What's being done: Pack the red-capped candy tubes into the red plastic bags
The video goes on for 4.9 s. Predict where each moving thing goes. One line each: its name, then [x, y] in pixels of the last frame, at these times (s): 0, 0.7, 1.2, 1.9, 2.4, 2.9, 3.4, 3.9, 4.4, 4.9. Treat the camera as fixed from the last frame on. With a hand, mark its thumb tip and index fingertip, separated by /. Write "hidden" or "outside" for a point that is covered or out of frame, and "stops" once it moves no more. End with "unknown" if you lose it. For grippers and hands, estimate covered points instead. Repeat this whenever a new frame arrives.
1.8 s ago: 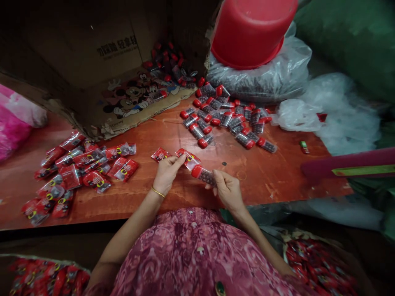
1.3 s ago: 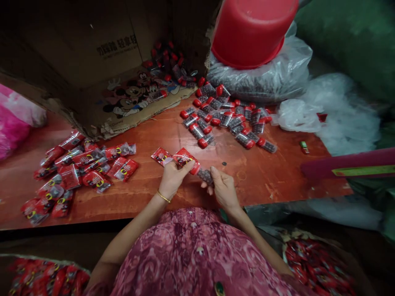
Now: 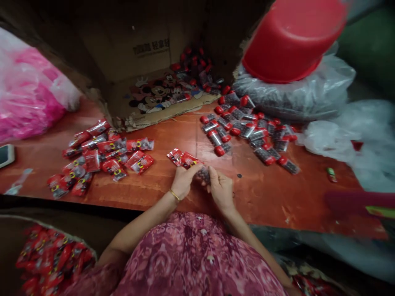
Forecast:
red-capped candy tube: [201, 173] [191, 167] [179, 160] hidden hidden hidden hidden hidden hidden hidden
red printed plastic bag: [191, 164] [185, 160] [177, 158] hidden hidden hidden hidden hidden hidden hidden
red-capped candy tube: [223, 149] [223, 149] [223, 149] [221, 149] [217, 161] [223, 160] [223, 160] [223, 160] [221, 170] [212, 173]
red printed plastic bag: hidden hidden hidden [180, 159] [182, 158] [183, 155] [196, 157] [189, 159] [192, 156] [195, 162]
left hand: [206, 164]/[203, 170] [197, 161]/[196, 168] [186, 161]/[191, 165] [105, 131]/[89, 123] [181, 157]/[181, 153] [182, 148]/[183, 147] [192, 159]/[196, 165] [195, 157]/[192, 159] [194, 154]/[192, 160] [200, 160]/[197, 163]
right hand: [211, 166]/[204, 181] [200, 158]/[195, 172] [184, 170]/[185, 168] [219, 152]/[223, 144] [216, 163]/[217, 157] [201, 162]/[199, 158] [201, 158]/[198, 167] [210, 159]/[202, 161] [219, 171]/[220, 171] [210, 173]/[212, 174]

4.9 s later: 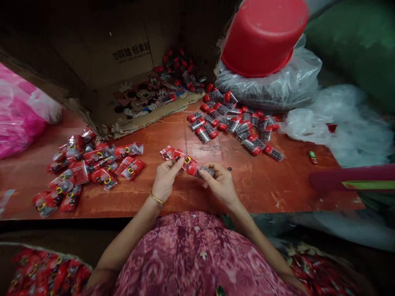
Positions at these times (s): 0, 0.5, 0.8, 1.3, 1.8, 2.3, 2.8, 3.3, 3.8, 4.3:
red-capped candy tube: [201, 171] [194, 166] [189, 164] [170, 154] hidden hidden hidden hidden hidden hidden
red printed plastic bag: [185, 162] [177, 160] [177, 158] [167, 153] hidden hidden hidden hidden hidden hidden
red-capped candy tube: [202, 135] [202, 135] [202, 135] [202, 135] [208, 148] [212, 153] [217, 159] [217, 159] [216, 157] [209, 169]
red printed plastic bag: hidden hidden hidden hidden [173, 158] [175, 157] [175, 154] [188, 153] [182, 153] [186, 157]
left hand: [187, 160]/[186, 163] [190, 161]/[189, 162] [188, 158]/[187, 158] [174, 154]/[177, 158] [159, 149]/[161, 147] [173, 154]/[175, 153] [175, 150]/[176, 149] [186, 157]/[189, 162] [185, 153]/[182, 154] [189, 156]/[187, 156]
right hand: [199, 171]/[202, 172] [191, 166]/[193, 167] [195, 167]/[191, 165] [168, 161]/[179, 162] [207, 152]/[206, 144] [200, 159]/[198, 155] [193, 159]/[191, 156] [196, 151]/[196, 162] [215, 156]/[217, 153] [209, 172]/[210, 172]

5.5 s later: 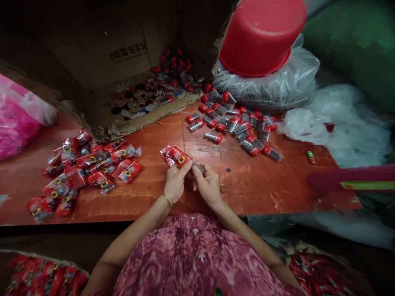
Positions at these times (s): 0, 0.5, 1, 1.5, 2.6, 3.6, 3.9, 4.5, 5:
red-capped candy tube: [194, 166] [173, 162] hidden hidden hidden hidden hidden hidden hidden
red printed plastic bag: [181, 158] [171, 160] hidden hidden hidden hidden hidden hidden hidden
red-capped candy tube: [212, 138] [212, 138] [210, 136] [210, 162] [218, 159] [219, 160] [215, 170] [205, 175] [202, 174]
red printed plastic bag: hidden hidden [172, 157] [173, 158] [182, 160] [179, 158] [181, 157] [186, 161] [188, 158]
left hand: [194, 161]/[193, 161] [181, 160]/[185, 167] [90, 145]/[103, 142] [173, 159]/[173, 155] [184, 162]/[184, 164] [181, 157]/[181, 160] [183, 157]/[184, 159] [186, 160]/[187, 163] [196, 167]/[192, 163]
right hand: [193, 166]/[192, 167] [184, 165]/[185, 167] [201, 137]/[203, 132] [208, 166]/[208, 157] [187, 161]/[184, 170] [216, 163]/[222, 158] [214, 171]/[212, 168] [204, 176]/[202, 173] [202, 173]/[200, 171]

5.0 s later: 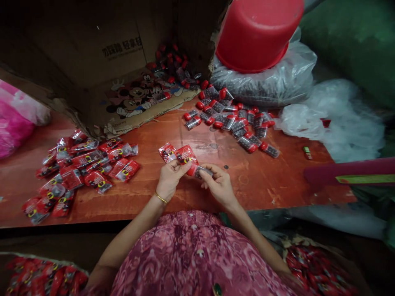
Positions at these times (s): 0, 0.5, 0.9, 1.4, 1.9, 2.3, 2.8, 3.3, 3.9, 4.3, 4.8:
red-capped candy tube: [200, 172] [192, 166] [183, 163] [164, 159] hidden hidden hidden hidden hidden hidden hidden
red printed plastic bag: [186, 156] [177, 158] [178, 158] [164, 158] hidden hidden hidden hidden hidden hidden hidden
red-capped candy tube: [248, 144] [248, 144] [248, 144] [248, 144] [229, 147] [214, 150] [218, 149] [218, 149] [220, 149] [216, 152] [211, 170]
red printed plastic bag: hidden hidden hidden hidden [170, 155] [171, 155] [175, 153] [182, 154] [183, 152] [186, 154] [191, 158]
left hand: [193, 165]/[190, 161] [190, 161]/[187, 160] [190, 161]/[189, 162] [175, 159]/[176, 160] [85, 145]/[99, 144] [174, 156]/[171, 151] [174, 150]/[176, 149] [183, 156]/[185, 160] [187, 152]/[183, 155] [187, 153]/[185, 156] [190, 156]/[190, 159]
right hand: [200, 171]/[198, 168] [193, 167]/[191, 167] [191, 166]/[191, 164] [174, 163]/[183, 165] [217, 137]/[224, 133] [211, 155]/[209, 148] [194, 156]/[191, 154] [192, 153]/[194, 165] [212, 155]/[214, 152] [216, 157]/[216, 153] [212, 171]/[211, 167]

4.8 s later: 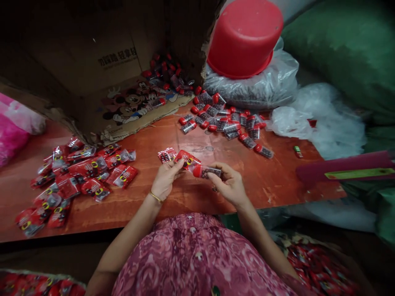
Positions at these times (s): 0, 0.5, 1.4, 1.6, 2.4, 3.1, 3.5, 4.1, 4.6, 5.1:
red-capped candy tube: [207, 172] [202, 169] [187, 166] [180, 164] hidden hidden hidden hidden hidden hidden
red printed plastic bag: [188, 161] [185, 156] [175, 160] [177, 161] hidden hidden hidden hidden hidden hidden
red-capped candy tube: [248, 141] [248, 141] [248, 141] [248, 141] [239, 142] [211, 157] [217, 156] [217, 156] [217, 156] [214, 153]
red printed plastic bag: hidden hidden hidden hidden [170, 158] [183, 153] [184, 156] [186, 148] [185, 158] [185, 156]
left hand: [187, 159]/[187, 163] [194, 166]/[190, 161] [187, 161]/[186, 159] [188, 163]/[188, 163] [128, 148]/[143, 148] [183, 155]/[182, 152] [184, 157]/[183, 153] [184, 152]/[183, 148] [190, 159]/[187, 162] [185, 153]/[184, 158]
right hand: [209, 174]/[207, 169] [203, 170]/[202, 166] [188, 170]/[187, 166] [187, 170]/[189, 169] [235, 145]/[234, 141] [207, 160]/[206, 155] [196, 157]/[194, 156] [193, 149]/[190, 155] [192, 160]/[188, 166] [218, 159]/[215, 154]

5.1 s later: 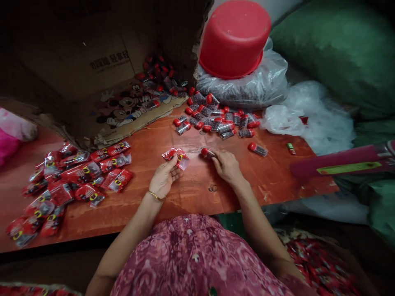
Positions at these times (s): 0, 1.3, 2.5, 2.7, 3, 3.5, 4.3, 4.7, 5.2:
red-capped candy tube: [209, 154] [189, 170] hidden hidden hidden hidden hidden hidden hidden
red-capped candy tube: [258, 150] [258, 150] [254, 148] [226, 148] [205, 154] stops
red printed plastic bag: hidden hidden [180, 157] [180, 157] [180, 156] [184, 154] [193, 154] [184, 158] [182, 160]
left hand: [179, 155]/[179, 160] [188, 163]/[186, 162] [76, 153]/[98, 148] [159, 153]/[159, 151] [181, 159]/[181, 156] [178, 156]/[179, 151] [181, 156]/[182, 150] [187, 158]/[185, 160] [184, 154]/[182, 157]
right hand: [213, 159]/[210, 154] [193, 170]/[188, 170] [243, 147]/[253, 142] [221, 152]/[226, 143] [201, 160]/[202, 151] [185, 156]/[185, 157] [198, 151]/[198, 163] [187, 159]/[184, 167] [204, 155]/[199, 153]

